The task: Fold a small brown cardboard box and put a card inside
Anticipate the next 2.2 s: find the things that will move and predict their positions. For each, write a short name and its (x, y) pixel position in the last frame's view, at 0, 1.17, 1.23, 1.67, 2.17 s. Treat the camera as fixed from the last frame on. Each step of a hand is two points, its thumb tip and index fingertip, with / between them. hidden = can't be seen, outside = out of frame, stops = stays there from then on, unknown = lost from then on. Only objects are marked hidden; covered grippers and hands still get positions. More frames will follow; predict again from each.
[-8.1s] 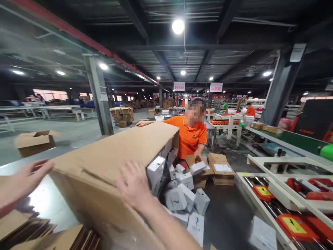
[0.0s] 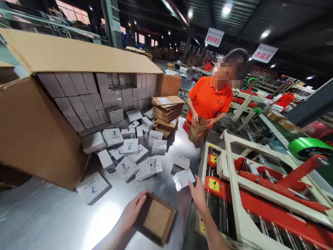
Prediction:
small white card pack: (184, 179) (182, 225) (191, 216) (157, 215) (155, 221)
left hand: (145, 195)/(149, 192) (147, 195)/(152, 191) (147, 195)/(153, 191) (148, 193)/(152, 190) (149, 235)/(150, 230)
right hand: (190, 182)/(193, 178) (184, 234)/(192, 211) (185, 226)/(197, 207) (163, 224)/(174, 198) (162, 224)/(164, 202)

